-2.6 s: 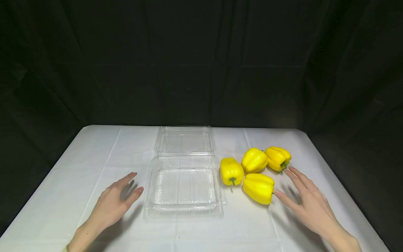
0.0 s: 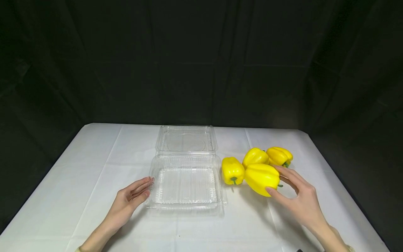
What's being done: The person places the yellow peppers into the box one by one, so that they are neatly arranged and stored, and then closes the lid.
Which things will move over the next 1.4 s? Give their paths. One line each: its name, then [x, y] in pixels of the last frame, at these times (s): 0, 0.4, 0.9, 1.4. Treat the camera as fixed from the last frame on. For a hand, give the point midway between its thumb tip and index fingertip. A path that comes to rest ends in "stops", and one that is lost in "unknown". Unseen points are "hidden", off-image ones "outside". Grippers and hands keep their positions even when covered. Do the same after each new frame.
yellow bell pepper: [262, 179] [253, 175] [241, 171] [230, 168]
right hand: [274, 175] [267, 172] [254, 168] [243, 165]

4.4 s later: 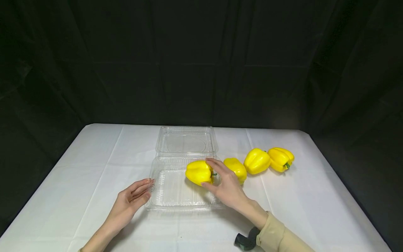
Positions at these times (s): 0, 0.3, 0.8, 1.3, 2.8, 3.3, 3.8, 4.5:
right hand: [211, 170] [211, 169] [213, 168] [215, 166] [237, 165] [241, 166] stops

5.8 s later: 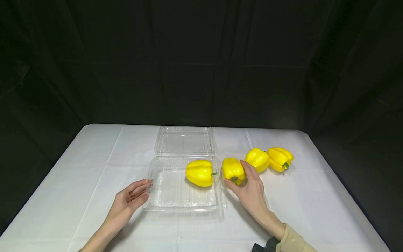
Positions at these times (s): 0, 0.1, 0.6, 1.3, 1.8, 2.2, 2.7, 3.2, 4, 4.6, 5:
yellow bell pepper: [234, 171] [233, 171] [232, 171] [235, 167] [234, 166] [235, 165] [234, 164] [235, 162] [230, 161] [222, 161] [213, 162]
right hand: [239, 169] [239, 169] [238, 169] [241, 167] [241, 166] [242, 165] [243, 165] [244, 163] [243, 163] [237, 162] [228, 163]

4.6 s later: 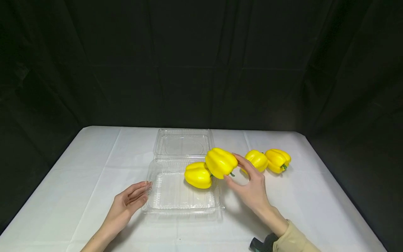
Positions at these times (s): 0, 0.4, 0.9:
yellow bell pepper: [221, 163] [211, 164] hidden
right hand: [235, 164] [227, 165] unknown

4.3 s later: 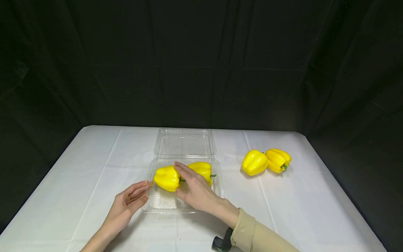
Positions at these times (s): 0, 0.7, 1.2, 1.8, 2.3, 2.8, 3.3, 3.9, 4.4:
right hand: [184, 175] [187, 171] [187, 171] [189, 171] [197, 173] [204, 175] [217, 175] [232, 172] [244, 166]

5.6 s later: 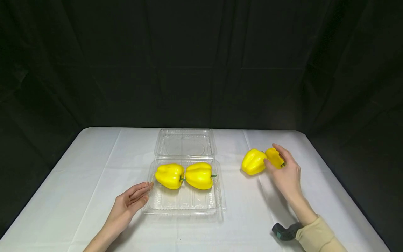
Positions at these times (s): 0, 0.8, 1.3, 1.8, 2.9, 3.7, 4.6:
right hand: [273, 151] [280, 150] [283, 150] [286, 152] stops

